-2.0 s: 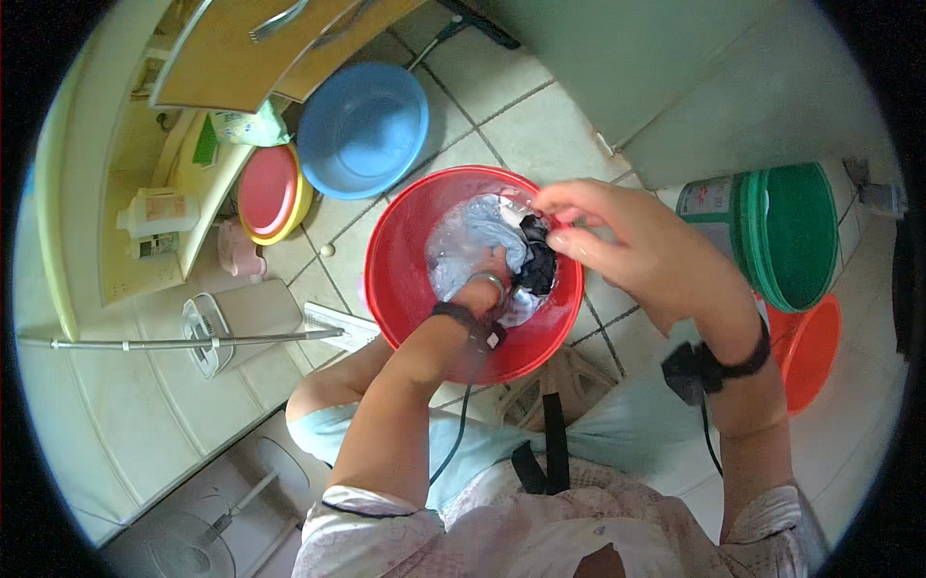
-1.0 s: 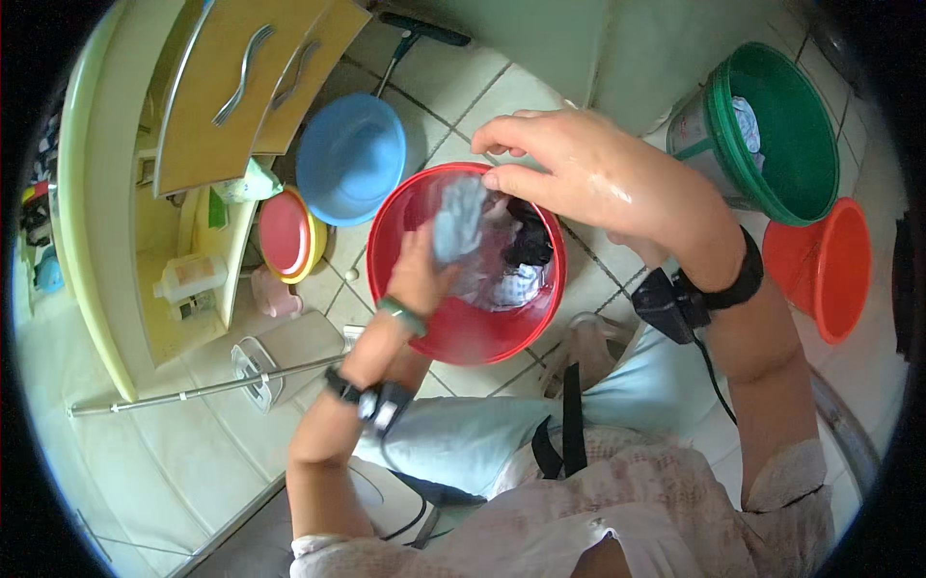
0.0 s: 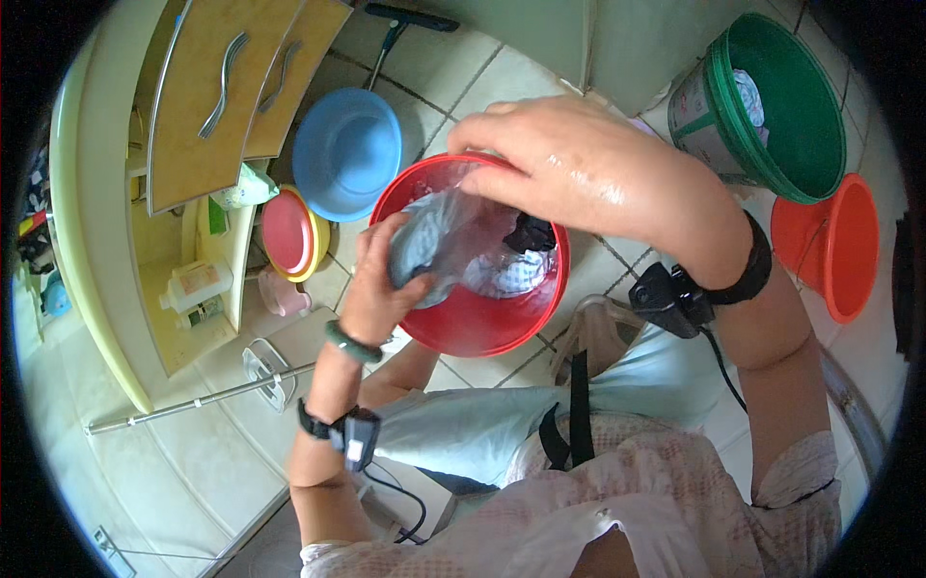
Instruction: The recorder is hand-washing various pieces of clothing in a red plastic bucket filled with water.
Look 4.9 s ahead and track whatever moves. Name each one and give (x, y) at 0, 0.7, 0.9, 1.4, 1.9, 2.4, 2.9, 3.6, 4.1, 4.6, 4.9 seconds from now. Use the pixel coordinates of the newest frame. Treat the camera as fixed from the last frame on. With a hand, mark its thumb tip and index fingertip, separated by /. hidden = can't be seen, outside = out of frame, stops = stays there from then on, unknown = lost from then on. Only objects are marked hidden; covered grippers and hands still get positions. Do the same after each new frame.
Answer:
light blue garment: (424, 243) (450, 217) (418, 248) (453, 225) (417, 278) (465, 238) (496, 231) (481, 229) (476, 248) (485, 247) (475, 245)
left hand: (422, 277)/(409, 216) (476, 251)/(487, 226) (398, 291)/(409, 257) (495, 253)/(498, 227) (425, 285)/(404, 224) (459, 255)/(492, 258) (481, 206)/(493, 200) (452, 227)/(496, 212) (453, 228)/(463, 221) (449, 229)/(462, 215) (439, 234)/(471, 213)
right hand: (483, 180)/(478, 151) (468, 202)/(470, 178) (472, 187)/(472, 165) (479, 189)/(479, 164) (437, 303)/(373, 246) (466, 256)/(449, 225) (460, 231)/(486, 220) (436, 211)/(447, 197) (435, 243)/(460, 232) (443, 235)/(451, 210) (458, 266)/(443, 230)

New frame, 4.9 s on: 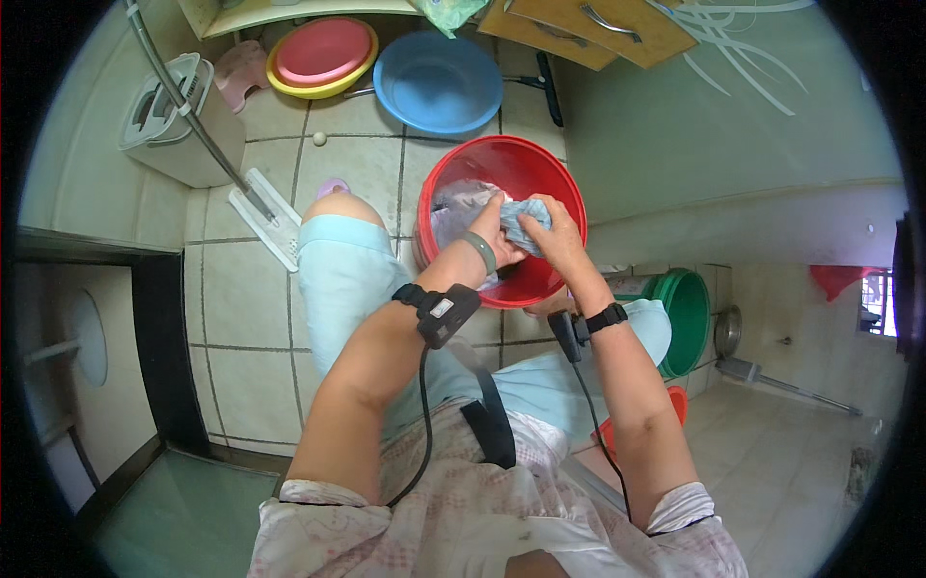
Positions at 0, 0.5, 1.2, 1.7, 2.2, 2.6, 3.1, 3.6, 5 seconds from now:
light blue garment: (524, 224) (511, 240) (505, 228) (502, 240) (508, 255) (528, 230) (506, 213) (517, 249) (500, 244)
left hand: (499, 194)/(525, 208) (506, 205)/(523, 209) (511, 194)/(524, 203) (481, 190)/(499, 197) (490, 204)/(510, 216) (519, 215)/(521, 226) (489, 208)/(508, 214) (505, 202)/(526, 214) (495, 208)/(508, 215)
right hand: (522, 221)/(531, 197) (518, 208)/(523, 214) (531, 228)/(535, 195) (509, 254)/(501, 212) (499, 226)/(506, 220) (528, 211)/(537, 208) (488, 231)/(497, 232) (516, 231)/(511, 220) (511, 208)/(513, 216)

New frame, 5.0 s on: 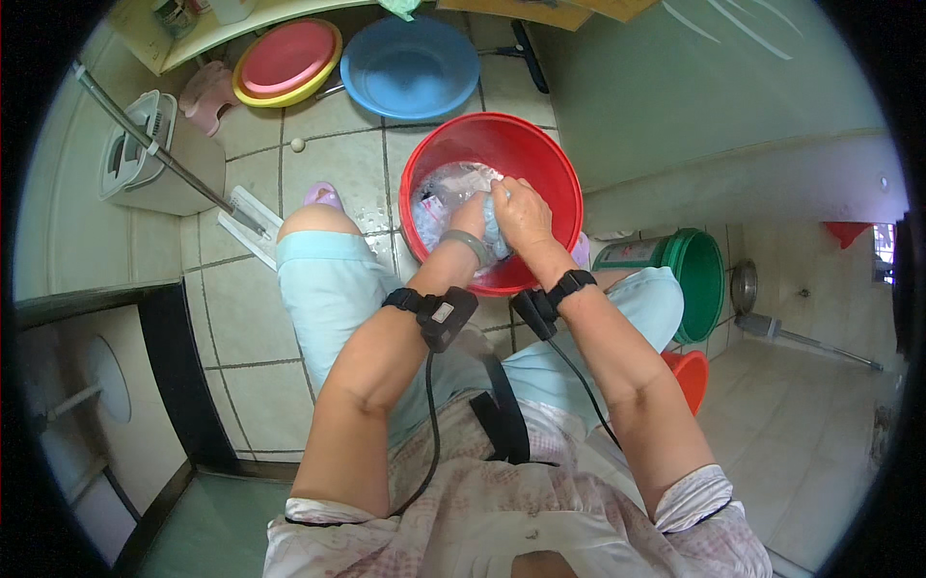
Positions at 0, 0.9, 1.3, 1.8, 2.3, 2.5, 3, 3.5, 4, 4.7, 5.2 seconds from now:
light blue garment: (493, 227) (484, 196) (505, 207) (496, 189) (516, 215) (532, 209) (537, 166) (433, 205) (458, 195) (507, 179) (426, 198)
left hand: (483, 188)/(498, 194) (442, 146)/(489, 164) (473, 182)/(469, 185) (441, 151)/(445, 146) (522, 248)/(510, 202) (521, 201)/(520, 174) (529, 136)/(530, 118) (454, 243)/(455, 230) (456, 211)/(458, 210) (493, 183)/(502, 166) (444, 241)/(452, 231)
right hand: (499, 187)/(503, 195) (512, 231)/(513, 204) (546, 191)/(531, 182) (572, 184)/(568, 175) (560, 176)/(543, 171) (568, 169)/(551, 164) (628, 131)/(609, 127) (633, 143)/(613, 138) (601, 130)/(583, 128) (634, 131)/(615, 124) (639, 154)/(629, 147)

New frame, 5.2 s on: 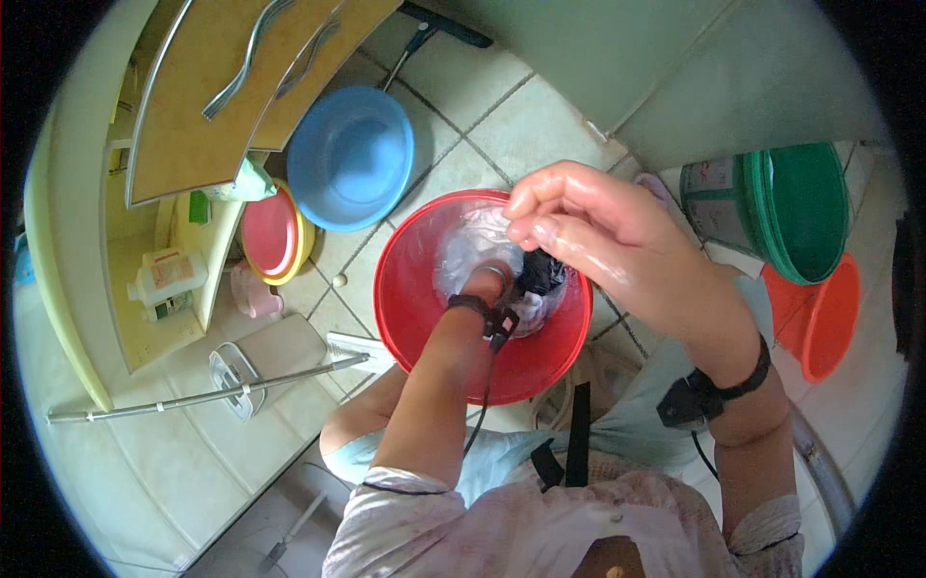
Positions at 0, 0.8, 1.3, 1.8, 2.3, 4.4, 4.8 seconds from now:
light blue garment: (466, 253) (345, 400) (466, 274) (472, 280) (394, 324) (466, 251) (383, 350)
left hand: (507, 282)/(512, 261) (329, 427)/(320, 399) (504, 310)/(506, 291) (472, 275)/(473, 251) (381, 346)/(377, 322) (497, 275)/(497, 264) (357, 341)/(369, 317)
right hand: (539, 231)/(517, 227) (533, 195)/(508, 185) (544, 274)/(528, 252) (515, 236)/(514, 223) (539, 229)/(532, 209) (552, 251)/(552, 226) (525, 238)/(531, 216)

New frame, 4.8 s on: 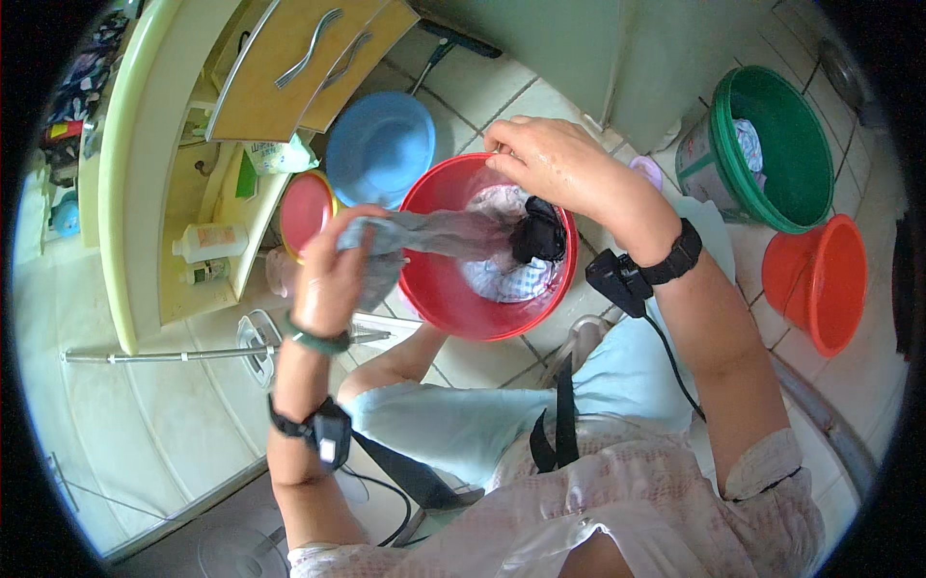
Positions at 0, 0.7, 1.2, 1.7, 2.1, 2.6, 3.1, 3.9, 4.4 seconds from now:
light blue garment: (394, 243) (491, 238) (465, 228) (355, 240) (477, 202) (471, 180) (460, 195) (455, 229) (478, 232)
left hand: (375, 233)/(386, 216) (517, 263)/(519, 244) (461, 219)/(467, 208) (288, 235)/(301, 205) (457, 269)/(450, 239) (495, 224)/(440, 186) (428, 221)/(421, 191) (422, 221)/(431, 192) (452, 210)/(469, 200)
right hand: (501, 159)/(509, 150) (521, 180)/(522, 163) (497, 215)/(488, 182) (454, 257)/(443, 223) (494, 181)/(480, 165) (466, 167)/(448, 161) (497, 186)/(493, 170) (461, 239)/(455, 192) (482, 249)/(462, 213)

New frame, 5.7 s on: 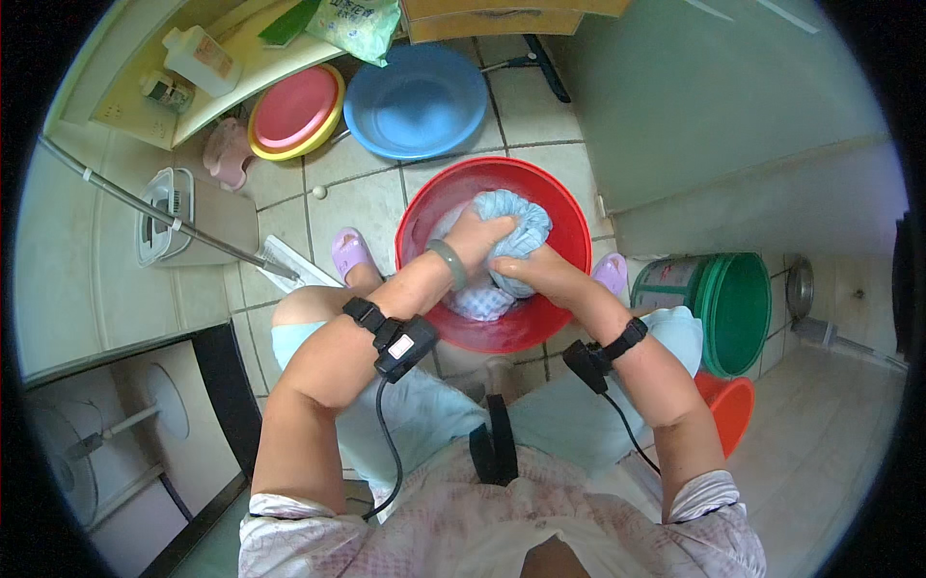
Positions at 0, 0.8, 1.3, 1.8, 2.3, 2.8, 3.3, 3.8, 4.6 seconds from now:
light blue garment: (515, 234) (506, 234) (491, 239) (444, 241) (546, 215) (744, 340) hidden hidden hidden
small white garment: hidden hidden (503, 230) (503, 230) (503, 230) (503, 230) (503, 230) (509, 220) (498, 260)
left hand: (517, 219)/(523, 208) (510, 184)/(518, 189) (502, 220)/(497, 211) (455, 208)/(454, 210) (529, 187)/(542, 171) (497, 167)/(505, 170) (437, 151)/(460, 161) (402, 162)/(430, 168) (496, 211)/(513, 227)
right hand: (494, 263)/(485, 231) (504, 245)/(480, 241) (466, 274)/(461, 242) (444, 266)/(455, 246) (552, 258)/(576, 219) (757, 346)/(796, 322) (529, 233)/(528, 211) (491, 245)/(489, 217) (487, 247)/(489, 236)

